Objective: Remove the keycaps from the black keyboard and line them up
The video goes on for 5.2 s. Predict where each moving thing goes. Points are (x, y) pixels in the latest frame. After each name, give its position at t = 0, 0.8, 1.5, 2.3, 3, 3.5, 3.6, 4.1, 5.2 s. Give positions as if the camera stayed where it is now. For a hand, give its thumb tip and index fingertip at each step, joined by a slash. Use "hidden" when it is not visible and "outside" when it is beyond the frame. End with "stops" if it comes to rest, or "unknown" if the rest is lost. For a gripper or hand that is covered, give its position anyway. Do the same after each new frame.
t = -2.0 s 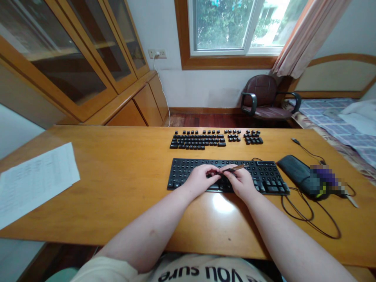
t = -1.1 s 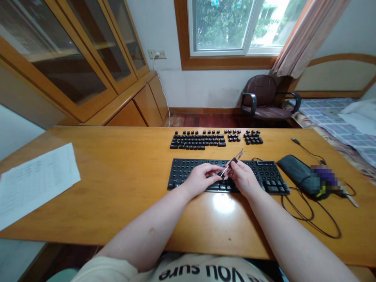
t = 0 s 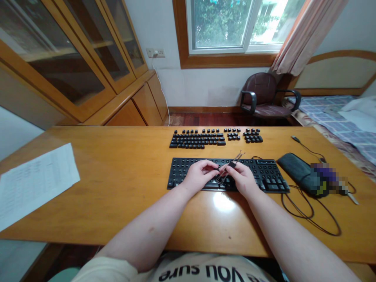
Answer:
wire keycap puller with black handle: (232, 164) (238, 161) (237, 161) (237, 161) (238, 160) (238, 161) (238, 161) (239, 160) (216, 181)
black keyboard: (226, 175) (226, 175) (226, 175) (226, 175) (226, 175) (226, 175) (226, 175) (226, 175) (219, 175)
black keycap: (219, 168) (213, 149) (208, 149) (207, 146) stops
left hand: (218, 173)/(217, 167) (212, 152)/(214, 149) (208, 152)/(209, 149) (207, 149)/(207, 146) (207, 149)/(207, 144) (208, 146)/(207, 143) (210, 144)/(210, 142) (214, 194)/(213, 186) (215, 186)/(214, 183)
right hand: (226, 167)/(222, 170) (233, 161)/(227, 166) (232, 161)/(226, 165) (232, 161)/(227, 165) (232, 161)/(227, 165) (233, 160)/(229, 165) (232, 160)/(230, 163) (233, 163)/(231, 161) (213, 186)/(211, 185)

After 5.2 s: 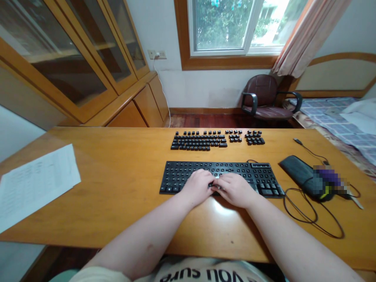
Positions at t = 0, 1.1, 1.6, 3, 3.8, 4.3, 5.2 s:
wire keycap puller with black handle: (217, 183) (223, 176) (226, 176) (232, 173) (235, 178) (242, 170) (240, 169)
black keycap: hidden hidden (216, 181) (216, 179) (210, 170) (214, 141) (213, 147)
left hand: (216, 188)/(216, 185) (219, 186)/(218, 184) (217, 183)/(217, 180) (216, 180)/(217, 180) (211, 170)/(211, 168) (219, 144)/(221, 137) (215, 152)/(214, 148)
right hand: (215, 189)/(212, 187) (219, 177)/(217, 181) (221, 178)/(217, 179) (224, 177)/(219, 179) (227, 178)/(223, 179) (234, 168)/(229, 170) (233, 168)/(227, 171)

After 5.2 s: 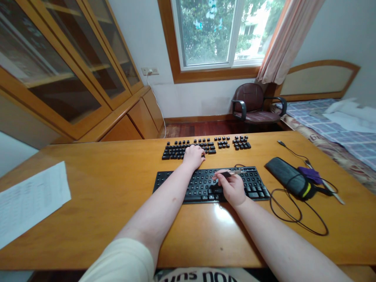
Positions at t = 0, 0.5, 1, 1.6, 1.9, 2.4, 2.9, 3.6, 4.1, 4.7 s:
wire keycap puller with black handle: (225, 175) (225, 174) (222, 173) (212, 181) (211, 186) (214, 180) (215, 178) (216, 179) (218, 176) (222, 173)
left hand: (205, 159)/(204, 156) (204, 159)/(203, 155) (205, 159)/(205, 157) (212, 197)/(208, 189) (209, 194)/(209, 193) (212, 194)/(211, 190) (212, 194)/(211, 190) (213, 189)/(214, 187) (212, 188)/(214, 184) (210, 185)/(212, 179)
right hand: (219, 174)/(214, 177) (219, 174)/(214, 177) (215, 173)/(212, 178) (207, 184)/(208, 189) (206, 191)/(207, 192) (208, 181)/(212, 189) (209, 178)/(213, 187) (210, 182)/(208, 185) (213, 178)/(210, 183) (216, 174)/(212, 180)

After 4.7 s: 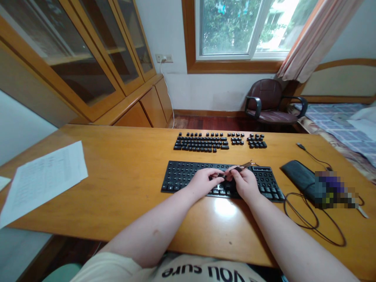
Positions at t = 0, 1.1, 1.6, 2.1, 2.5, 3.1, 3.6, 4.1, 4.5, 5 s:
wire keycap puller with black handle: (237, 169) (235, 176) (248, 167) stops
black keycap: (225, 176) (220, 174) (222, 156) (224, 147) stops
left hand: (223, 179)/(225, 174) (221, 175)/(220, 173) (217, 159)/(223, 153) (220, 152)/(224, 147) (219, 151)/(222, 147) (185, 142)/(185, 142) (188, 143)/(189, 142) (188, 143)/(189, 143) stops
right hand: (231, 170)/(225, 175) (229, 177)/(223, 178) (243, 166)/(234, 169) stops

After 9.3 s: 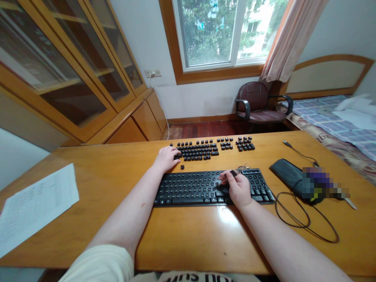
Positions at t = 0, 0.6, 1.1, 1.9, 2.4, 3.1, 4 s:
black keycap: (182, 167) (182, 167) (182, 167) (182, 166) (180, 156) (181, 158) hidden
left hand: (180, 160)/(180, 155) (180, 155)/(181, 155) (181, 154)/(181, 153) (182, 167)/(183, 165) (180, 158)/(182, 155) stops

